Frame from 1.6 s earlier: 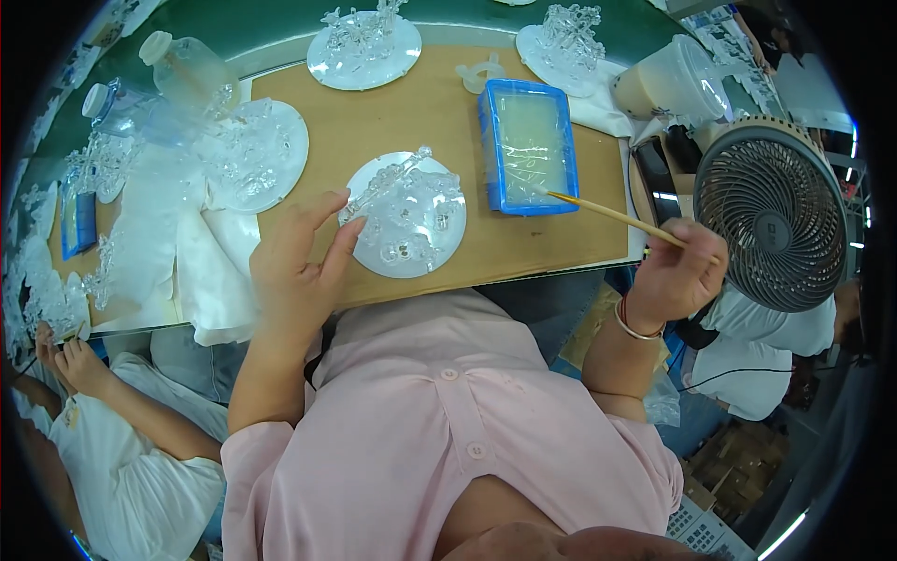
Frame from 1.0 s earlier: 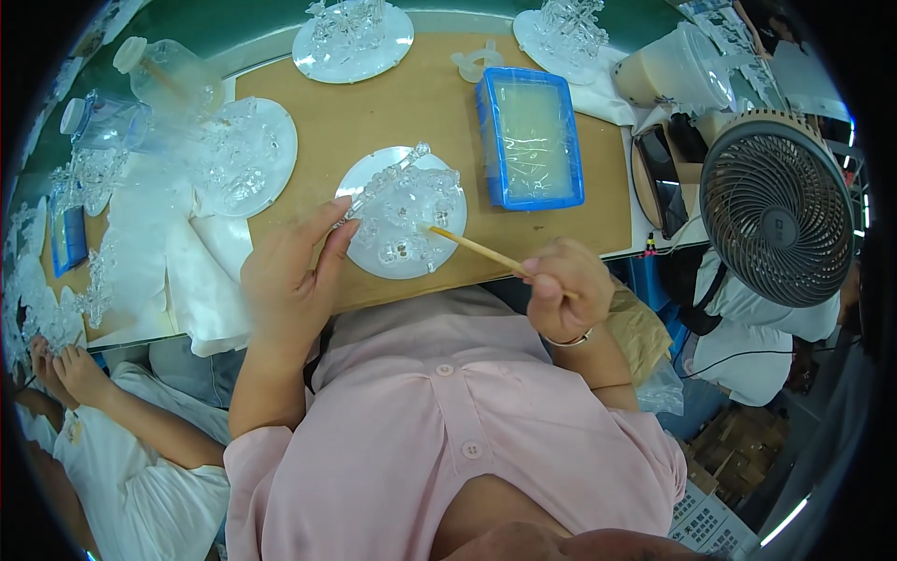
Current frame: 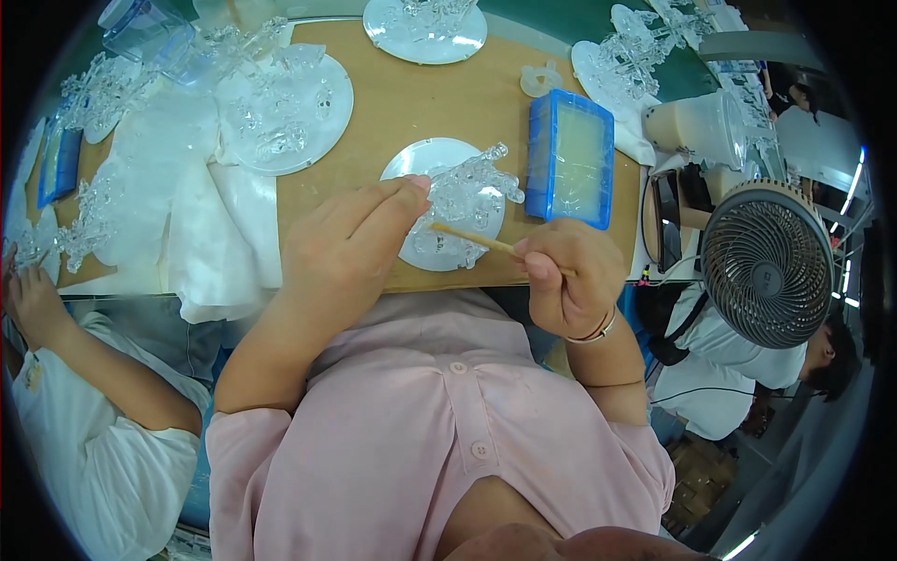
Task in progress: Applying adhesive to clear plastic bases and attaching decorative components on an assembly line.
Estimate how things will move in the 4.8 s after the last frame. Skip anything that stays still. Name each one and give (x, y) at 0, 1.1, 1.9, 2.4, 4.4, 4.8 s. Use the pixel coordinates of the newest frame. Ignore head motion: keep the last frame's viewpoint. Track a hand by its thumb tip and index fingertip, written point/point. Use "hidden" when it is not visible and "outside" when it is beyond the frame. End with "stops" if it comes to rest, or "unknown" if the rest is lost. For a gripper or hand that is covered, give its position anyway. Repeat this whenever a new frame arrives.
wooden-handled glue brush: (488, 243) (570, 196) (568, 247) (565, 266) (540, 277) (546, 287)
clear plastic ornament on round white base: (444, 203) (457, 200) (458, 201) (477, 207) (475, 215) (472, 214)
left hand: (406, 216)/(421, 191) (407, 204)/(421, 179) (396, 195)/(399, 178) (406, 235)/(464, 152) (470, 287)/(451, 208) (466, 286)/(443, 207)
right hand: (516, 262)/(526, 255) (600, 190)/(591, 192) (588, 271)/(587, 264) (585, 283)/(583, 279) (565, 307)/(566, 295) (561, 320)/(568, 309)

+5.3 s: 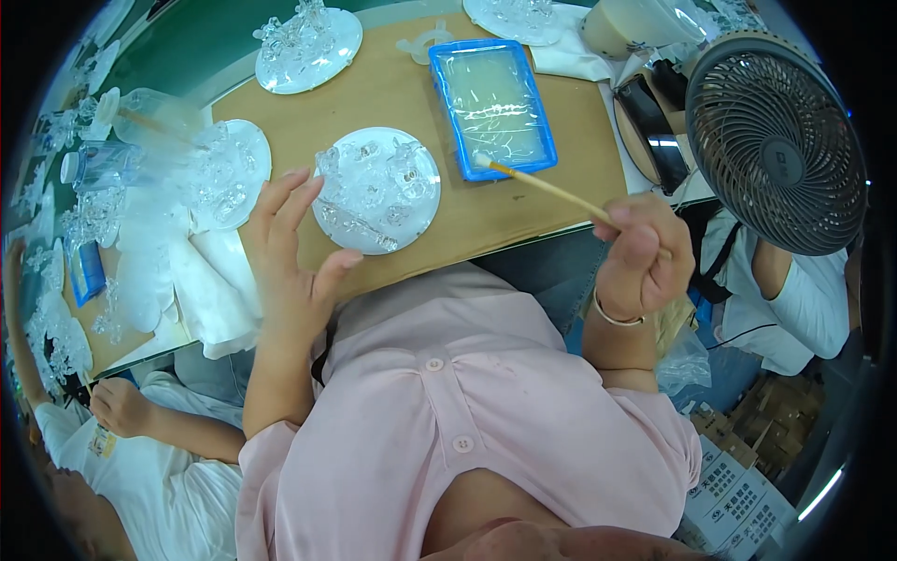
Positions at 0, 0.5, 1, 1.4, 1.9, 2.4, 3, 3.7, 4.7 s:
wooden-handled glue brush: (554, 191) (493, 218) (470, 184) (462, 231) (480, 219) (478, 205) (453, 246) (485, 212) (478, 186)
clear plastic ornament on round white base: (376, 191) (361, 189) (364, 192) (368, 196) (359, 206) (354, 213) (354, 208) (370, 201) (386, 198)
left hand: (376, 256)/(313, 182) (320, 236)/(309, 213) (325, 239)/(315, 219) (358, 249)/(350, 230) (333, 233)/(329, 205) (341, 255)/(333, 237) (369, 245)/(357, 234) (378, 247)/(364, 236) (382, 244)/(368, 233)
right hand: (632, 234)/(614, 208) (551, 243)/(545, 231) (494, 180)/(496, 186) (488, 236)/(493, 236) (512, 213)/(513, 216) (523, 205)/(520, 207) (491, 255)/(495, 254) (518, 212)/(519, 218) (512, 194)/(514, 198)

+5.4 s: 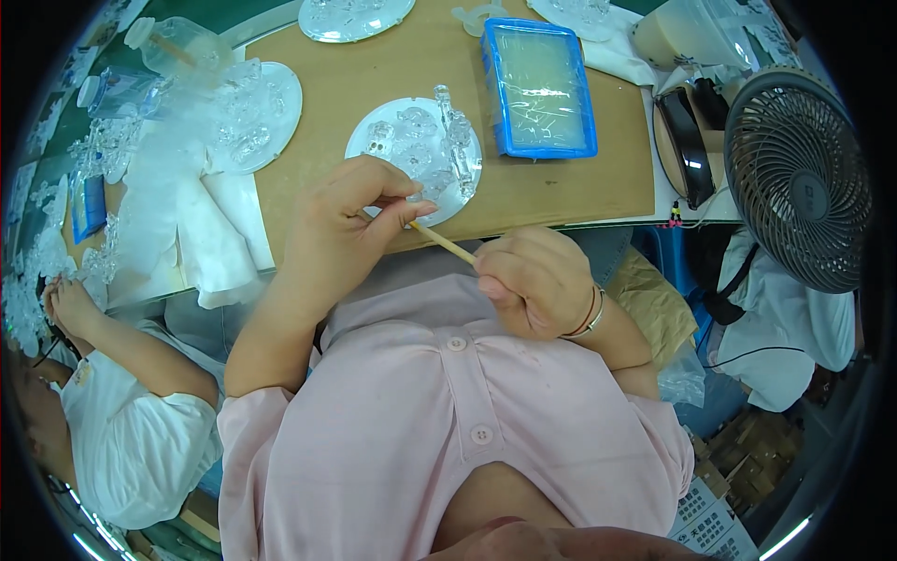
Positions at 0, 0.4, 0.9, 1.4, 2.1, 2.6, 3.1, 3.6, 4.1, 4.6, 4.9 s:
wooden-handled glue brush: (455, 250) (498, 231) (555, 225) (654, 194) (636, 180) (660, 184) (648, 176) (608, 154) (618, 151) (516, 220) (459, 201)
clear plastic ornament on round white base: (415, 160) (408, 160) (417, 159) outside outside outside outside outside outside hidden hidden
clear plastic ornament on round white base: (356, 13) (356, 13) (356, 13) (356, 13) (353, 8) (411, 136) (394, 152) (398, 167) (402, 170) stops
left hand: (425, 208)/(407, 195) (423, 208)/(408, 194) (404, 211)/(397, 191) unknown
right hand: (490, 270)/(492, 264) (545, 238)/(544, 244) (628, 244)/(607, 242) (729, 306)/(716, 252) (719, 256)/(699, 220) (724, 219)/(701, 198) (714, 194)/(693, 183) (654, 156)/(643, 152) (704, 150)/(681, 151) (559, 244)/(559, 233) (481, 258)/(484, 250)

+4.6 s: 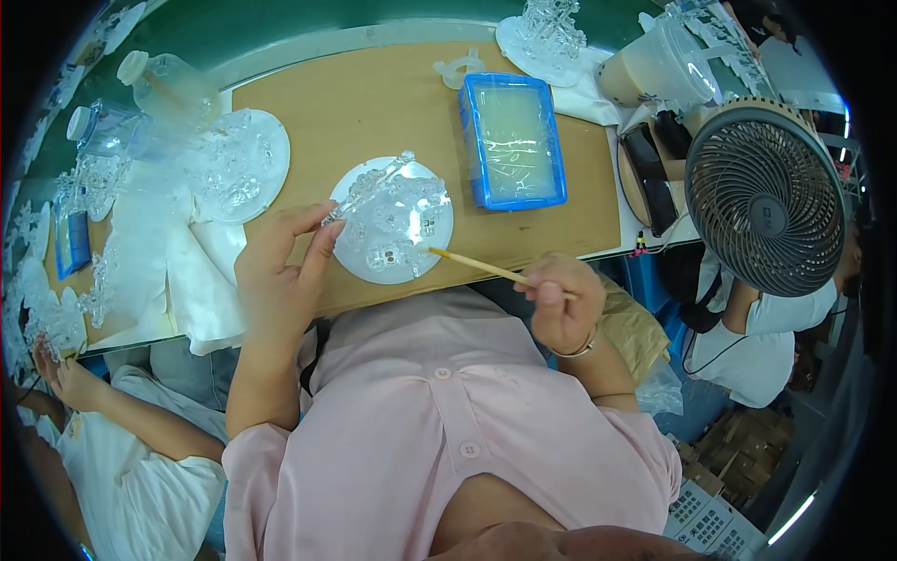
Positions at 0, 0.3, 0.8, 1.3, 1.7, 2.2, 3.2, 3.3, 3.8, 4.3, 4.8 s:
wooden-handled glue brush: (498, 271) (445, 255) (451, 237) (402, 263) (388, 263) (447, 208) (513, 198) (522, 226) (577, 209) (579, 231) (503, 212)
clear plastic ornament on round white base: (391, 219) (392, 219) (391, 221) (390, 218) (393, 218) (394, 217) (400, 216) (398, 216) (383, 200) (381, 216) (383, 215)
left hand: (335, 227)/(327, 206) (336, 227)/(329, 207) (348, 221)/(341, 208) (357, 222)/(346, 210) (358, 217)/(350, 202) (351, 215)/(344, 200) (337, 217)/(328, 205) (333, 216)/(322, 205) (314, 205)/(301, 194) (310, 222)/(299, 211) unknown
right hand: (538, 290)/(536, 279) (467, 306)/(471, 299) (493, 235)/(487, 228) (431, 299)/(427, 300) (421, 316)/(412, 312) (468, 211)/(476, 208) (537, 204)/(537, 203) (550, 225)/(548, 223) (617, 217)/(606, 211) (640, 258)/(626, 236) (526, 212)/(524, 214)

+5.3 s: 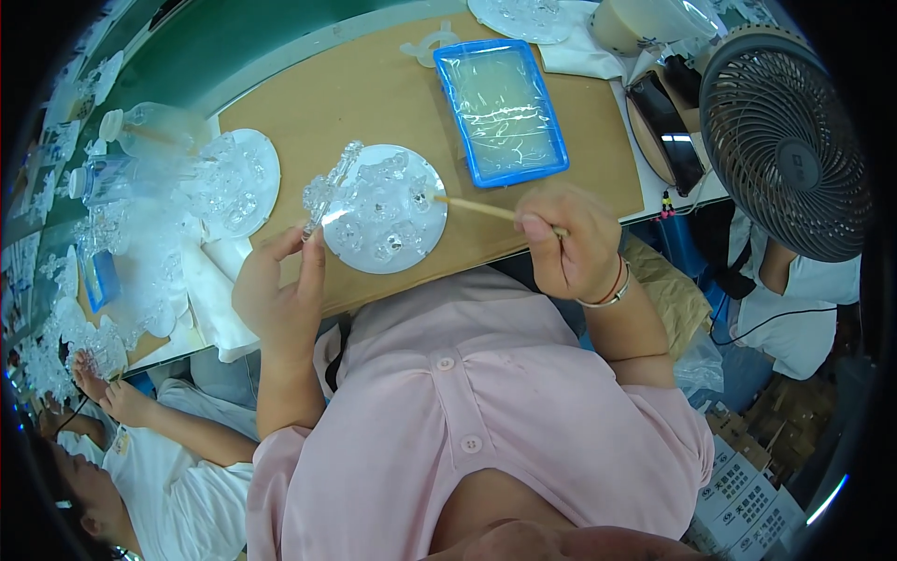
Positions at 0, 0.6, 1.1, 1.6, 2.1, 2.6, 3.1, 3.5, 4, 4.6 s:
wooden-handled glue brush: (493, 212) (502, 219) (493, 229) (502, 213) (502, 230) (479, 243) (592, 190) (587, 206) (511, 215) (494, 245)
clear plastic ornament on round white base: (380, 208) (379, 210) (381, 206) (384, 199) (386, 200) (387, 194) (384, 187) (387, 184) (389, 186) (385, 197)
left hand: (316, 234)/(298, 229) (324, 256)/(329, 154) (335, 267)/(340, 178) (375, 266)/(336, 193) (388, 263)/(337, 198) (408, 255)/(343, 195) (404, 252)/(320, 170) (395, 251)/(328, 175) (371, 246)/(328, 170) (353, 230)/(336, 202)
right hand: (525, 212)/(526, 216) (532, 216)/(530, 216) (520, 243)/(520, 243) (534, 225)/(533, 223) (536, 229)/(534, 230) (523, 260)/(518, 256) (654, 205)/(647, 192) (662, 235)/(649, 215) (551, 218)/(553, 215) (525, 242)/(529, 244)

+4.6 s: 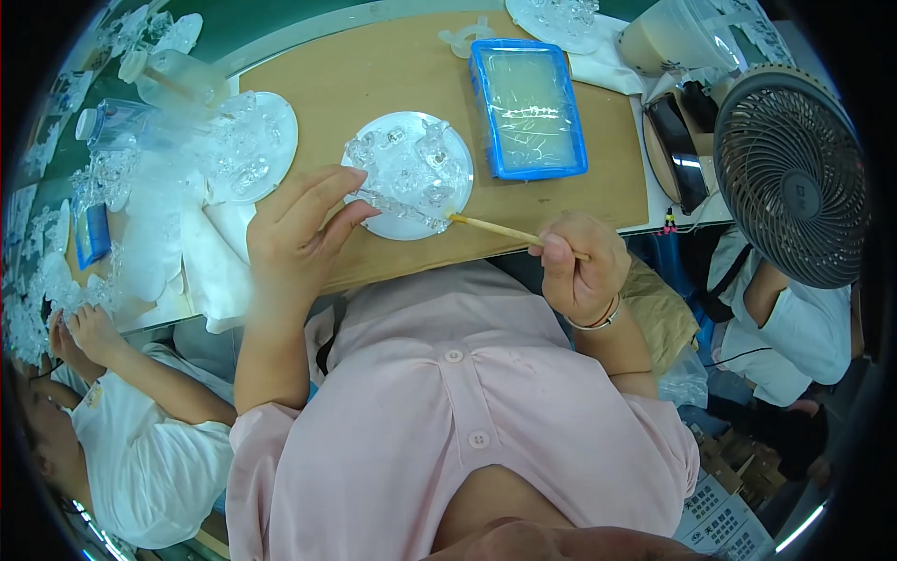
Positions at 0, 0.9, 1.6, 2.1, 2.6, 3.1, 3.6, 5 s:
wooden-handled glue brush: (513, 234) (526, 217) (476, 244) (513, 192) (521, 213) (490, 255) (538, 226) (578, 191)
clear plastic ornament on round white base: (408, 175) (413, 174) (405, 186) (410, 186) (411, 180) (409, 177) (409, 175) outside
left hand: (369, 205)/(358, 173) (386, 199)/(372, 169) (375, 230)/(376, 209) (373, 234)/(373, 219) (382, 226)/(384, 211) (411, 223)/(406, 215) (401, 211)/(406, 198) unknown
right hand: (544, 235)/(547, 237) (562, 227)/(561, 229) (501, 266)/(509, 258) (542, 204)/(545, 208) (556, 229)/(558, 232) (523, 273)/(530, 268) (589, 242)/(585, 247) (594, 345)/(625, 318)

